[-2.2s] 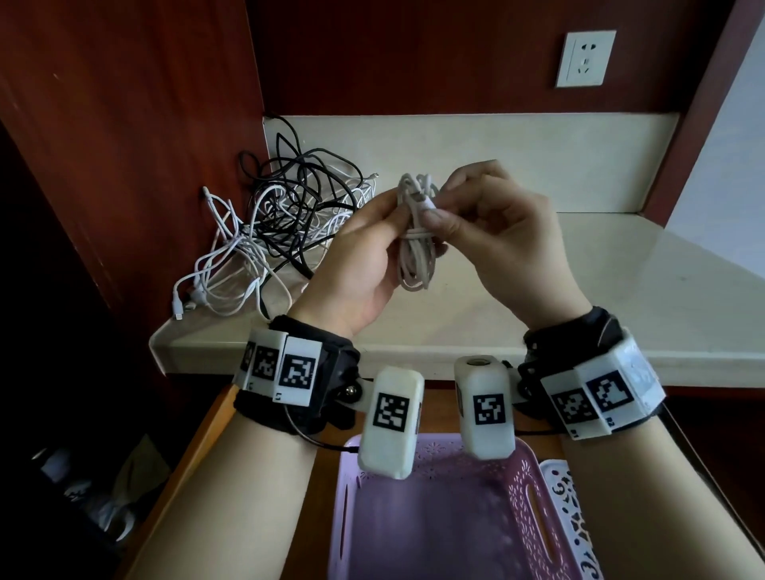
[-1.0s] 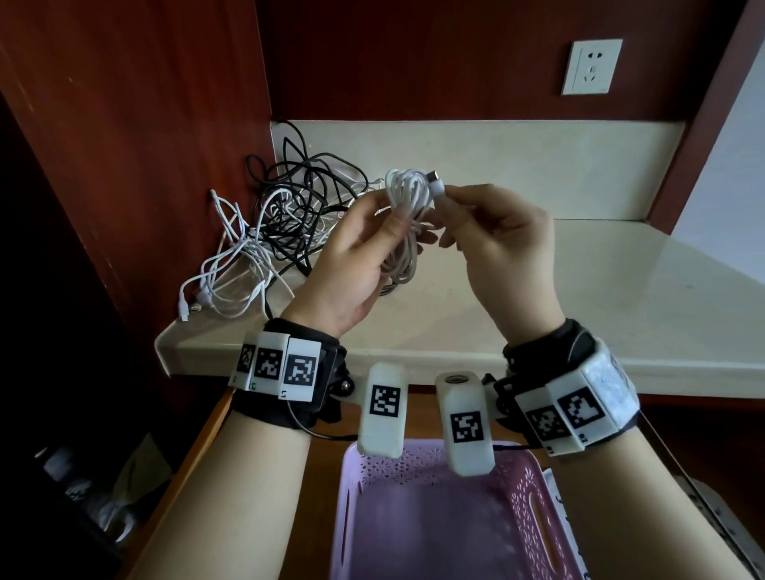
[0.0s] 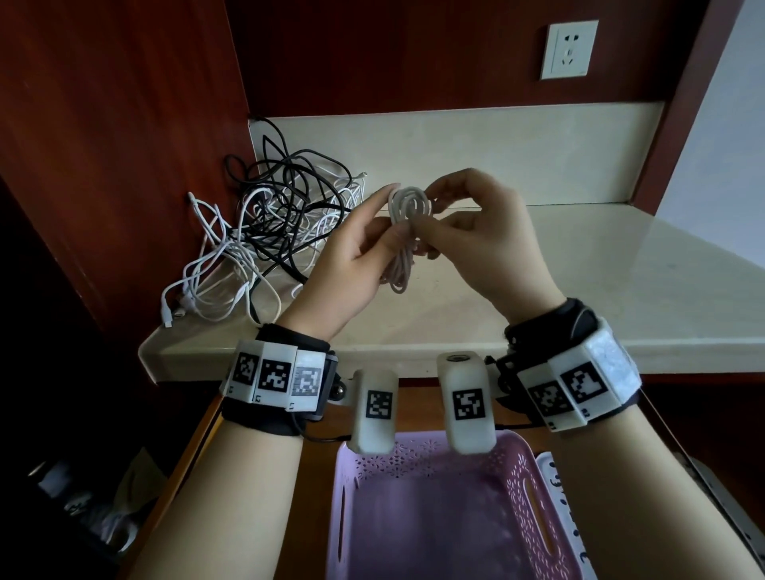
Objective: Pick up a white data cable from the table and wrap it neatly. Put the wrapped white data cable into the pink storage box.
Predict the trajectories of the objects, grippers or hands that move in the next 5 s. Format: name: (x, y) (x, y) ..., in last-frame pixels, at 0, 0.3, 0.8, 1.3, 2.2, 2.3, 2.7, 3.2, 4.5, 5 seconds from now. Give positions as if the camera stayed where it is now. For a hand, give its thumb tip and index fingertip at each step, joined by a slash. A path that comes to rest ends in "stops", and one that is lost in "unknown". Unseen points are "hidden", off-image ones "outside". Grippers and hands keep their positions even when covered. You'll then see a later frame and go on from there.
coiled white data cable: (405, 236) (404, 247) (399, 266) (403, 291) (369, 349) (354, 384) (359, 492) (385, 504) (352, 557) outside
left hand: (405, 224)/(405, 186) (401, 230)/(411, 191) (408, 254)/(418, 208) (414, 288)/(406, 231) (387, 334)/(390, 294) (385, 355)/(389, 320) (390, 442)/(393, 412) (403, 496)/(394, 486) (341, 467)/(326, 474) (327, 353)/(315, 369)
right hand: (415, 216)/(428, 200) (410, 218)/(425, 188) (446, 199)/(417, 195) (421, 255)/(411, 259) (385, 252)/(402, 286) (369, 275)/(388, 304) (374, 366)/(396, 388) (409, 422)/(415, 443) (367, 508)/(386, 524) (346, 386)/(353, 401)

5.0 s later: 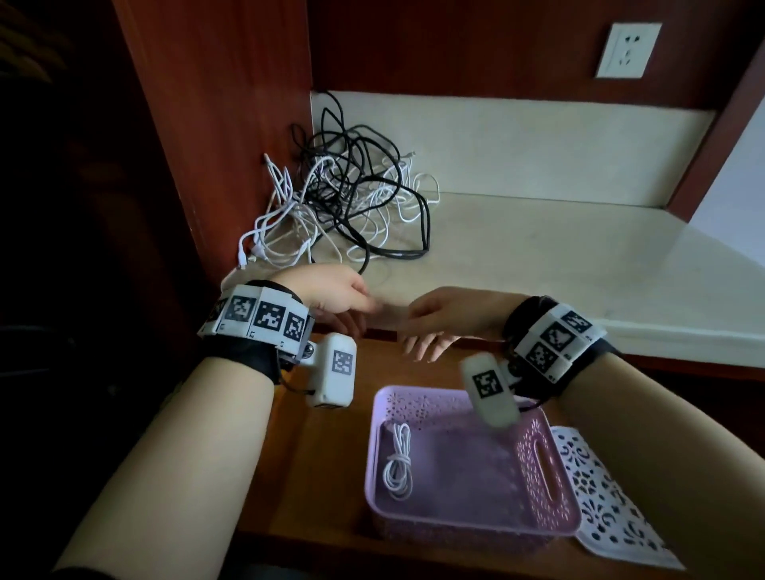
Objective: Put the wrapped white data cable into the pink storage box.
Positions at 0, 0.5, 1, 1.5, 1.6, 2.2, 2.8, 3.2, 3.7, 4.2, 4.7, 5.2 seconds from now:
long white data cable: (386, 206) (386, 206) (386, 206) (386, 206) (386, 206) (386, 206) (383, 214) (379, 204) (349, 200) (373, 156) (387, 200) (417, 209)
tangled black cable: (356, 189) (356, 189) (354, 176) (364, 179) (365, 184) (355, 143) (387, 177) (375, 159) (375, 159) (386, 155) (436, 147) (419, 168)
left hand: (382, 303)/(371, 315) (313, 202)/(309, 198) (341, 232)/(351, 223) (315, 190)/(329, 177) (326, 199)/(340, 187) (310, 147)/(311, 93) (381, 272)/(375, 258) (361, 206)/(357, 218) (342, 79)/(320, 126) (355, 23)/(339, 62) (368, 127)/(369, 132) (423, 195)/(428, 215)
right hand: (398, 331)/(402, 343) (380, 231)/(374, 229) (382, 257)/(379, 251) (445, 227)/(442, 235) (429, 225)/(420, 228) (369, 237)/(372, 252) (499, 222)/(497, 234) (401, 244)/(385, 248) (406, 197)/(405, 211) (382, 205)/(379, 215) (458, 195)/(449, 194) (421, 258)/(409, 239)

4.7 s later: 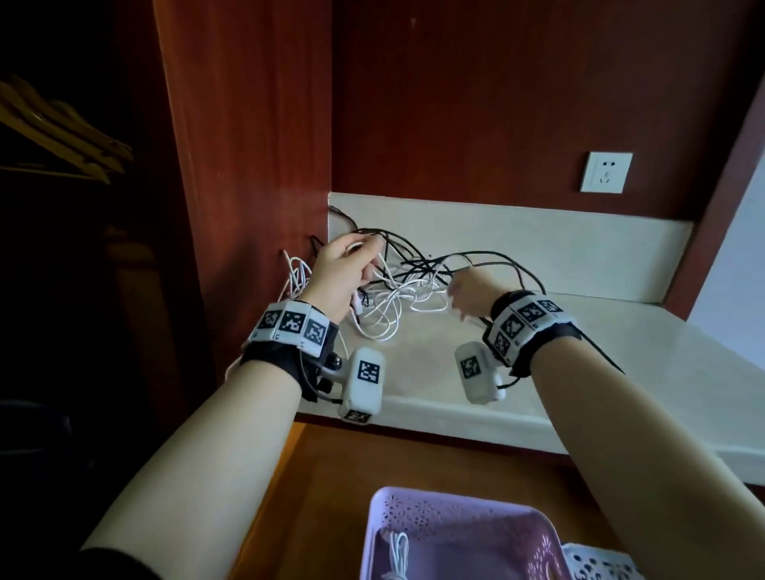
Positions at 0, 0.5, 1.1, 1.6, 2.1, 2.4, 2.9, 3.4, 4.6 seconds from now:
long white data cable: (392, 297) (425, 319) (421, 315) (367, 316) (418, 319) (442, 322) (429, 305) (392, 304) (451, 325)
tangled black cable: (436, 263) (438, 294) stops
left hand: (377, 239)/(378, 243) (425, 298)/(430, 316) (420, 281)/(446, 296) (310, 252)/(318, 247) (406, 283)/(414, 295) (441, 293)/(460, 335) (415, 272)/(456, 276) (354, 250)/(376, 227) (452, 318)/(455, 361)
right hand: (458, 294)/(450, 292) (423, 355)/(412, 335) (442, 307)/(451, 328) (408, 359)/(405, 370) (453, 297)/(441, 295) (461, 290)/(483, 299) (424, 329)/(412, 343) (432, 319)/(434, 326) (456, 310)/(473, 308)

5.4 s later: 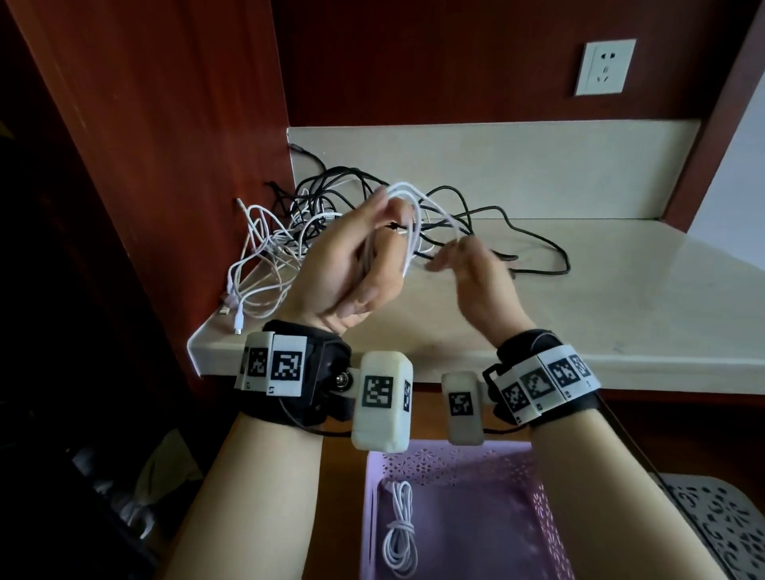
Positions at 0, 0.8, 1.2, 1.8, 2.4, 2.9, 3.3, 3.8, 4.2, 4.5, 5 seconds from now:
long white data cable: (404, 221) (340, 242) (405, 259) (443, 259) (358, 237) (337, 251) (415, 277) (424, 280) (396, 231) (323, 242) (399, 276)
left hand: (390, 198)/(419, 227) (302, 192)/(346, 169) (395, 230)/(395, 224) (449, 237)/(467, 298) (327, 179)/(370, 155) (315, 189)/(325, 189) (418, 237)/(414, 275) (452, 263)/(457, 303) (364, 188)/(388, 229) (291, 190)/(318, 204) (398, 232)/(400, 263)
right hand: (459, 247)/(441, 256) (421, 303)/(420, 306) (441, 228)/(436, 235) (473, 197)/(484, 210) (414, 292)/(405, 284) (427, 276)/(415, 281) (442, 225)/(457, 232) (452, 214)/(461, 230) (429, 255)/(406, 229) (421, 302)/(407, 316) (424, 259)/(427, 263)

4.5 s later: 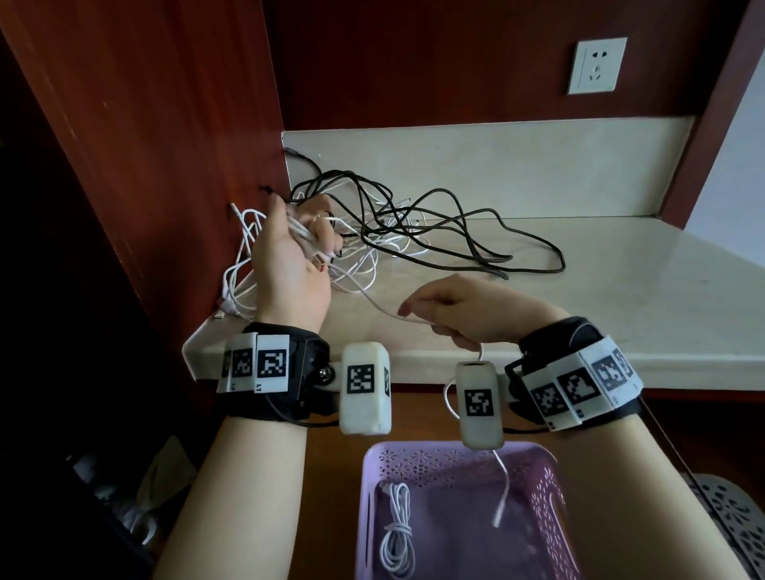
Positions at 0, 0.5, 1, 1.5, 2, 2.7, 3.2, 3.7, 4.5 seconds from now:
long white data cable: (313, 245) (390, 277) (398, 274) (355, 236) (314, 247) (399, 279) (389, 278) (396, 316) (422, 293)
left hand: (281, 194)/(307, 207) (388, 233)/(391, 264) (413, 235)/(409, 289) (314, 195)/(343, 217) (270, 198)/(303, 200) (408, 238)/(418, 290) (397, 239)/(373, 271) (425, 292)/(391, 315) (440, 340)/(446, 329)
right hand: (413, 303)/(400, 317) (413, 260)/(417, 264) (422, 243)/(442, 243) (419, 260)/(421, 265) (400, 299)/(391, 299) (409, 263)/(448, 249) (423, 258)/(408, 247) (414, 305)/(396, 288) (431, 268)/(418, 256)

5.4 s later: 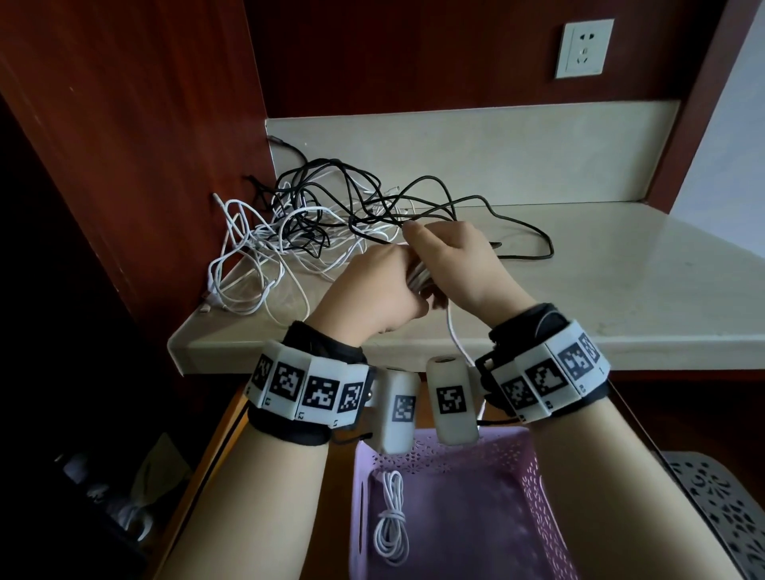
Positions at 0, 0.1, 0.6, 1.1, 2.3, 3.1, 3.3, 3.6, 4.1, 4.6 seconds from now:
long white data cable: (418, 276) (414, 280) (419, 280) (397, 246) (446, 268) (370, 255) (396, 289) (427, 313) (367, 239) (426, 304)
left hand: (420, 298)/(429, 291) (407, 303)/(411, 292) (425, 304)/(416, 285) (395, 270)/(382, 280) (463, 324)/(453, 324) (350, 274)/(357, 274) (364, 279)/(375, 275) (413, 328)/(415, 326) (364, 261)/(353, 242) (394, 287)/(399, 288)
right hand: (407, 222)/(431, 268) (405, 225)/(431, 271) (414, 222)/(448, 269) (419, 215)/(414, 269) (393, 259)/(395, 281) (372, 277)/(417, 294) (393, 276)/(400, 287) (417, 258)/(429, 255) (383, 280)/(391, 293) (413, 282)/(415, 298)

